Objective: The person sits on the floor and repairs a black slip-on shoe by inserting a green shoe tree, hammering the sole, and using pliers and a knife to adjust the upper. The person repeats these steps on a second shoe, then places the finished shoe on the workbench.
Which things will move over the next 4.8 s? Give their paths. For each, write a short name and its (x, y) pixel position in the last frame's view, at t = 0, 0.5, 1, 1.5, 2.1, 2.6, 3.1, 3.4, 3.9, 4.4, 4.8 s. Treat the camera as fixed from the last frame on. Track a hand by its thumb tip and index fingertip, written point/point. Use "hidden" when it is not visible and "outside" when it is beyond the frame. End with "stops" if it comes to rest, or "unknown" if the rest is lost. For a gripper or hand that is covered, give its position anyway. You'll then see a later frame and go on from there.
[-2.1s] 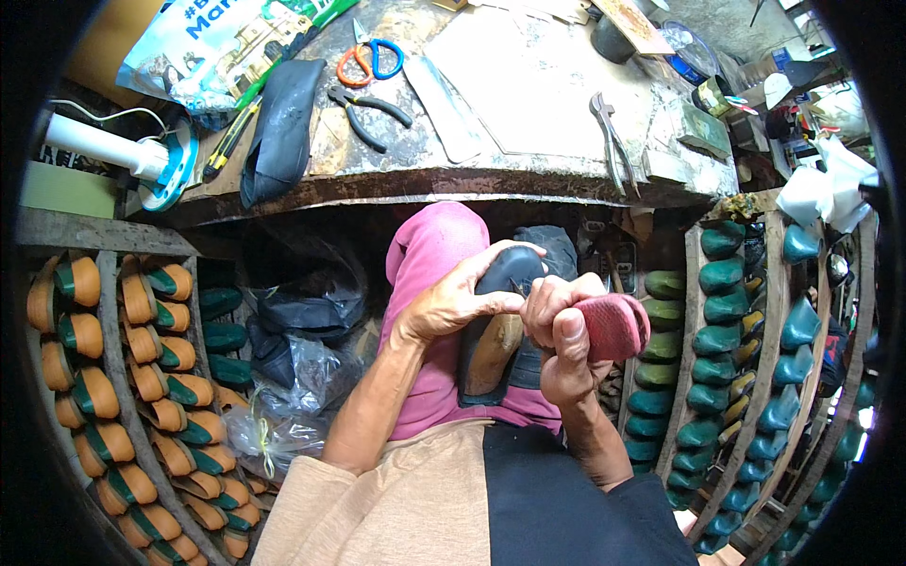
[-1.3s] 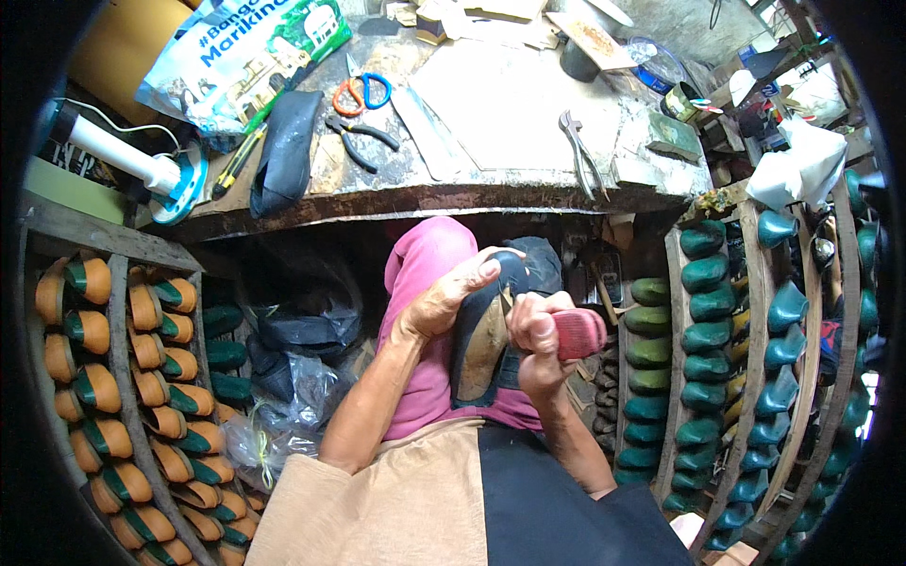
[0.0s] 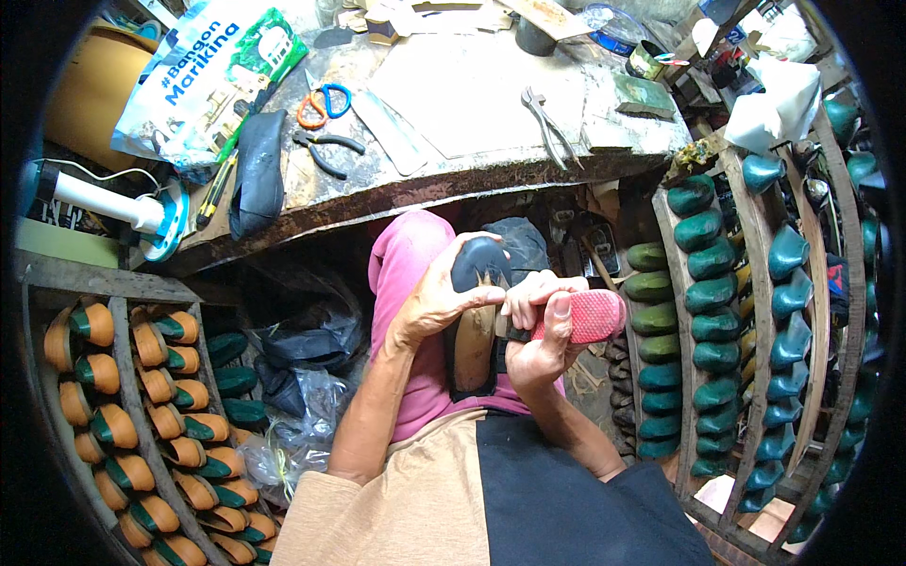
red-handled knife: (563, 317) (553, 306) (553, 302) (555, 293) (560, 264) (555, 293) (588, 118) (580, 71) (577, 81) (573, 95) (573, 95)
left hand: (505, 298)/(496, 242) (499, 295)/(490, 237) (501, 297)/(489, 236) (498, 295)/(487, 236) (495, 273)/(492, 241) (449, 238)/(492, 236) (446, 227)/(483, 230) (437, 221)/(483, 227) (440, 221)/(480, 229) (483, 248)/(488, 242) (479, 263)/(474, 243)
right hand: (561, 294)/(543, 298) (543, 278)/(529, 285) (557, 274)/(534, 279) (566, 263)/(537, 269) (560, 232)/(539, 251) (549, 259)/(534, 284) (560, 134)/(568, 128) (570, 89)/(590, 71) (570, 89)/(581, 77) (577, 124)/(576, 116) (558, 342)/(560, 347)

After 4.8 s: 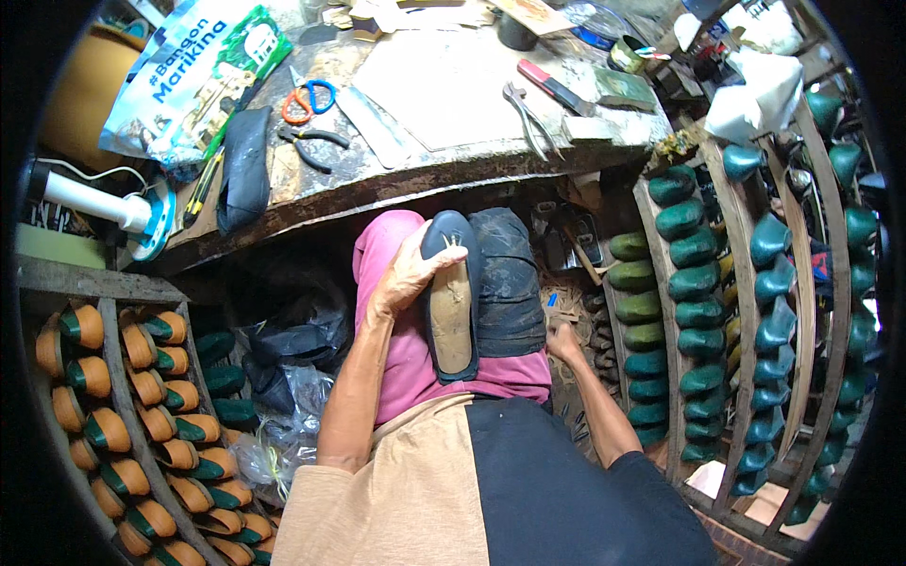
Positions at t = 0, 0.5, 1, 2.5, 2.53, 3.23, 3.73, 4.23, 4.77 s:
black slip-on shoe on a green last: (452, 297) (475, 288) (471, 299) (478, 295) (475, 290) (476, 289) (468, 277) (447, 256) (445, 266)
metal lasting pliers: (528, 119) (528, 119) (528, 119) (582, 322) (582, 319) (541, 338) (519, 397) stops
left hand: (462, 253)/(457, 234) (495, 306)/(494, 257) (492, 334)/(503, 293) (499, 325)/(504, 280) (500, 324)/(504, 279) (502, 312)/(495, 266) (491, 298)/(478, 255) (469, 266)/(451, 242) (470, 281)/(440, 241)
right hand: (543, 332)/(545, 337) (540, 354)/(541, 355) (550, 181)/(556, 170) (577, 349)/(566, 365) (577, 350)/(566, 364) (540, 373)/(555, 371) (542, 366)/(554, 368) (581, 273)/(591, 260) (573, 256)/(583, 250)

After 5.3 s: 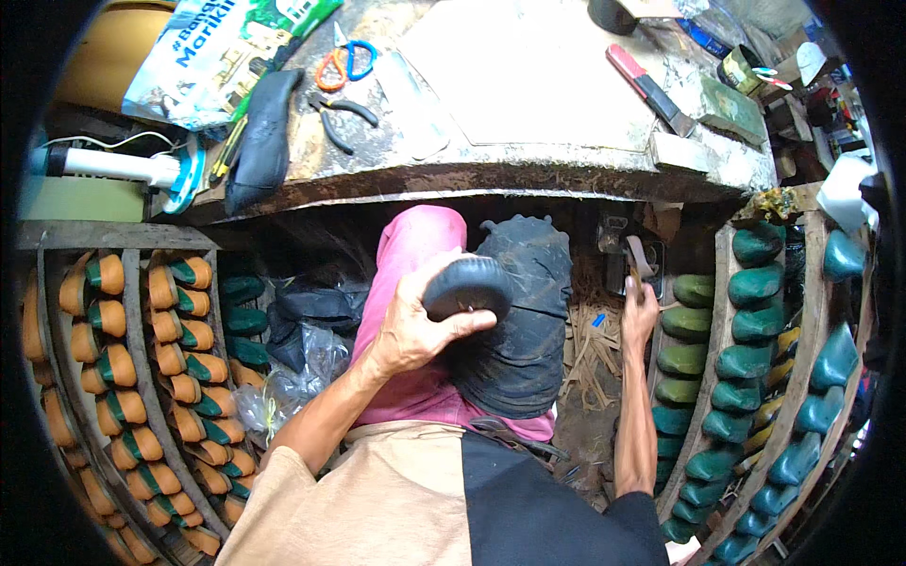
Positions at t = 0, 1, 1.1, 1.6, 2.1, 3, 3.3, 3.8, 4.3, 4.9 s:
black slip-on shoe on a green last: (467, 294) (460, 343) (465, 342) (505, 328) (513, 321) (510, 315) (479, 325) (457, 331) (455, 340) (464, 346)
wooden-handled cobbler's hammer: (636, 273) (558, 392) (566, 361) (685, 378) (678, 351) (642, 350) (602, 359) (564, 344) (546, 377) (541, 394)
left hand: (491, 326)/(483, 269) (486, 383)/(492, 334) (490, 383)/(496, 334) (535, 364)/(536, 322) (558, 358)/(549, 314) (554, 357)/(542, 303) (509, 362)/(507, 313) (478, 376)/(488, 322) (472, 386)/(480, 338) (484, 394)/(498, 341)
right hand: (631, 282)/(631, 288) (584, 396)/(559, 378) (590, 372)/(578, 364) (646, 362)/(632, 354) (643, 350)/(646, 340) (584, 364)/(639, 337) (548, 371)/(601, 349) (553, 355)/(570, 338) (556, 382)/(552, 381) (555, 396)/(576, 385)

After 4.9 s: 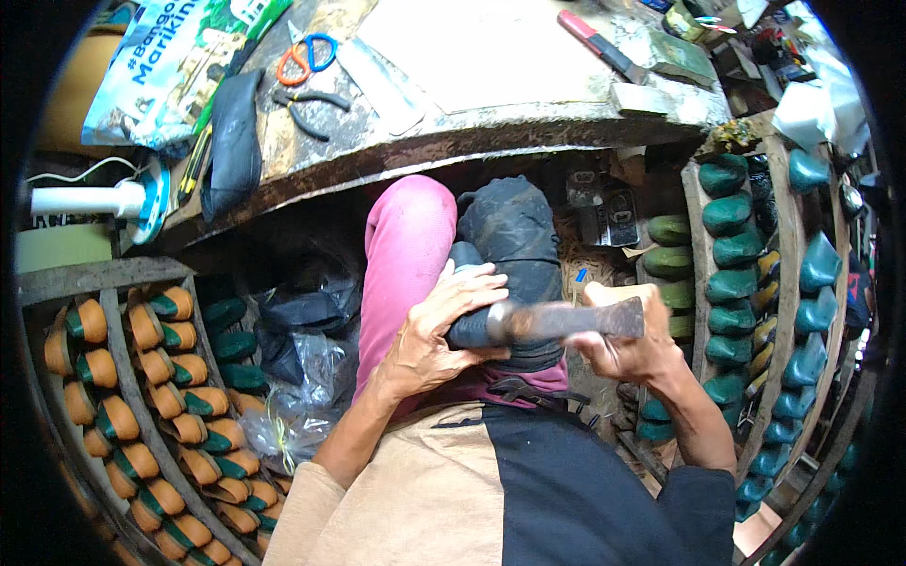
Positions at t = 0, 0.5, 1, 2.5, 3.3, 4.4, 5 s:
black slip-on shoe on a green last: (473, 308) (509, 284) (480, 285) (495, 294) (503, 296) (516, 298) (469, 285)
wooden-handled cobbler's hammer: (573, 323) (674, 308) (677, 279) (703, 293) (634, 320) (592, 270) (612, 235)
left hand: (502, 353)/(506, 296) (536, 322)/(538, 261) (532, 310)/(544, 257) (517, 312)/(489, 253) (518, 311)/(489, 252) (528, 317)/(498, 256) (433, 263)/(461, 243)
right hand: (574, 335)/(588, 324) (676, 315)/(653, 337) (661, 297)/(656, 305) (713, 288)/(679, 310) (641, 310)/(605, 341) (593, 301)/(592, 308) (608, 247)/(615, 249)

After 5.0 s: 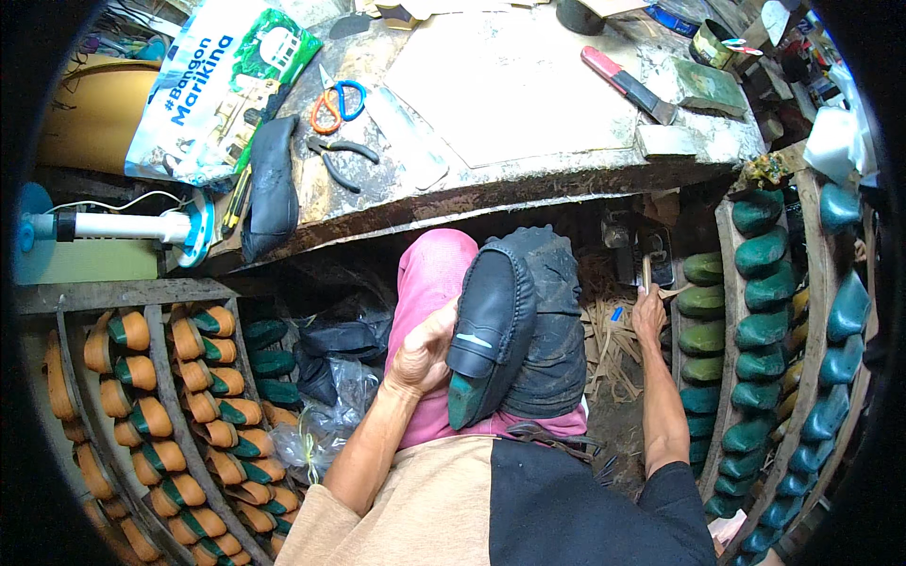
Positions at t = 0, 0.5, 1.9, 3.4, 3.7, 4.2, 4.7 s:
black slip-on shoe on a green last: (490, 333) (497, 339) (492, 341) (488, 330) (488, 322) (481, 314) (481, 314)
left hand: (455, 312)/(486, 291) (475, 340)/(491, 294) (468, 343)/(482, 294) (479, 349)/(484, 291) (483, 328)/(483, 286) (451, 282)/(478, 280) (446, 265)/(476, 272)
right hand: (643, 287)/(650, 288) (644, 292)/(649, 290) (650, 300)/(661, 296) (498, 342)/(506, 296) (506, 316)/(504, 289) (503, 280)/(497, 288) (495, 264)/(479, 280)

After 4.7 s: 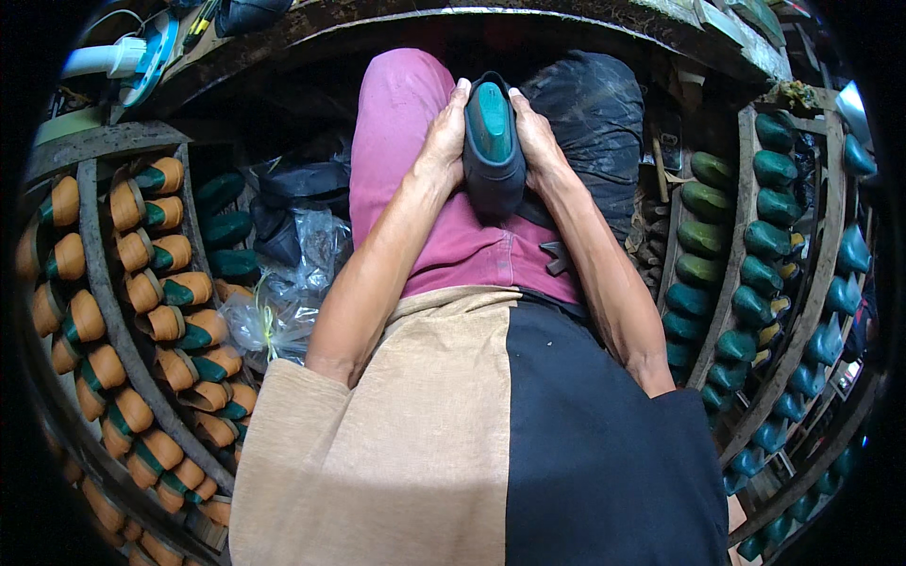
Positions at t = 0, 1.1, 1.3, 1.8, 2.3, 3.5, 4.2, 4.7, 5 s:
black slip-on shoe on a green last: (493, 144) (493, 118) (500, 128) (498, 132) (511, 128) (502, 262) (517, 146) (525, 134) (519, 135)
metal lasting pliers: (559, 259) (559, 259) (559, 259) (559, 259) (559, 259) (582, 282) (600, 229) (571, 226) (599, 199)
left hand: (462, 79)/(495, 93) (467, 83)/(488, 84) (475, 109)/(491, 87) (477, 128)/(490, 88) (489, 110)/(505, 78) (518, 330)/(545, 258) (539, 122)/(545, 53) (550, 98)/(548, 40) (550, 75)/(546, 47)
right hand: (517, 89)/(489, 111) (523, 81)/(497, 84) (531, 97)/(505, 86) (524, 123)/(508, 83) (531, 101)/(532, 99) (571, 289)/(599, 288) (593, 272)/(580, 280) (561, 285)/(585, 296) (585, 249)/(568, 262)

